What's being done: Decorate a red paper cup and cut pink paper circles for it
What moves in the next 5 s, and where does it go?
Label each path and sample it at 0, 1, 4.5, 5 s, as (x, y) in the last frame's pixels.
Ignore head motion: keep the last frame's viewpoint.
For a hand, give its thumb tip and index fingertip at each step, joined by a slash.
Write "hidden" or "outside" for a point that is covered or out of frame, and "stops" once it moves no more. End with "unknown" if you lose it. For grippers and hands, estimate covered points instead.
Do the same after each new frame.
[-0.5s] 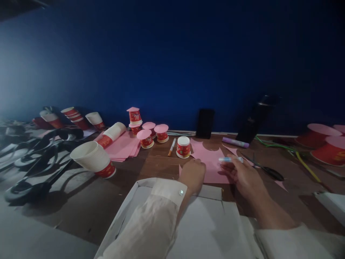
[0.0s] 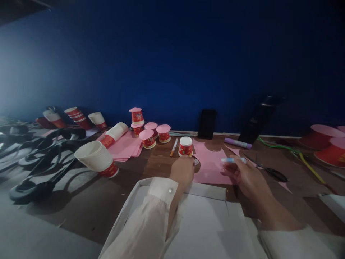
short red paper cup with white top: (186, 147) (185, 146) (210, 164) (211, 164)
blue and white glue pen: (233, 160) (234, 160) hidden (242, 158)
left hand: (191, 165)/(192, 166) (188, 145)/(182, 138) (186, 169)/(186, 167) (221, 158)/(218, 149)

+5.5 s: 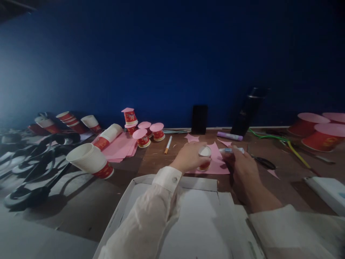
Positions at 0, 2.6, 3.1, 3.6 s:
left hand: (210, 159)/(210, 149) (172, 143)/(167, 142) (192, 160)/(190, 162) (202, 146)/(203, 141)

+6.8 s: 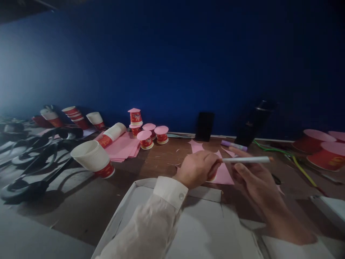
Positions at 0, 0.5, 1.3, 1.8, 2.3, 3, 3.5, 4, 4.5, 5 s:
white marker with orange end: (245, 160) (250, 162) (258, 161) (262, 160) (244, 163) (236, 168) (237, 169) (230, 176) (226, 183) (227, 182)
orange marker cap: hidden hidden (192, 142) (180, 146) (169, 149) hidden hidden hidden hidden hidden
left hand: (219, 162)/(217, 161) (223, 164)/(220, 164) (198, 149)/(199, 150) (183, 155)/(182, 156) (218, 168)/(217, 157) (214, 167)/(216, 160) (208, 156)/(213, 154) (214, 163)/(215, 159) (215, 164)/(215, 161) (215, 166)/(216, 159)
right hand: (234, 161)/(230, 152) (236, 157)/(232, 160) unknown

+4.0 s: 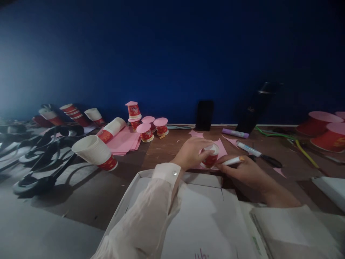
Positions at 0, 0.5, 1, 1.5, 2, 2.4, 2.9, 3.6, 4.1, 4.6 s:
white marker with orange end: (231, 161) (227, 168) (228, 167) (228, 166) (226, 167) (228, 166) (231, 165) (233, 163) (236, 161) (237, 156)
right hand: (215, 164)/(213, 167) (213, 170)/(209, 168) (214, 169)/(211, 167) (213, 168)/(210, 167) (212, 168)/(210, 167) (213, 168)/(212, 167) (216, 167)/(215, 167) (218, 165)/(218, 166) (221, 164)/(222, 165) (223, 158)/(232, 167)

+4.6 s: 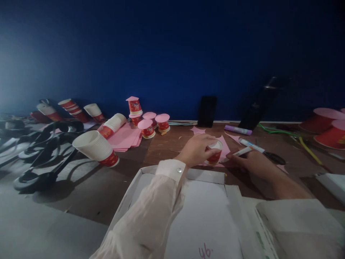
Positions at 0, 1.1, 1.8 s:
right hand: (226, 154)/(235, 164) (226, 149)/(235, 160) (226, 147)/(232, 157)

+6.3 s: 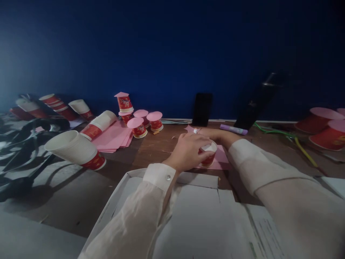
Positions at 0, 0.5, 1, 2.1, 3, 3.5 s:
white marker with orange end: (195, 132) hidden hidden (210, 171) (219, 175) (224, 176)
left hand: (213, 151)/(213, 146) (213, 152)/(212, 147) (214, 151)/(212, 149) (213, 152)/(211, 154) (212, 151)/(211, 152) (214, 152)/(213, 149)

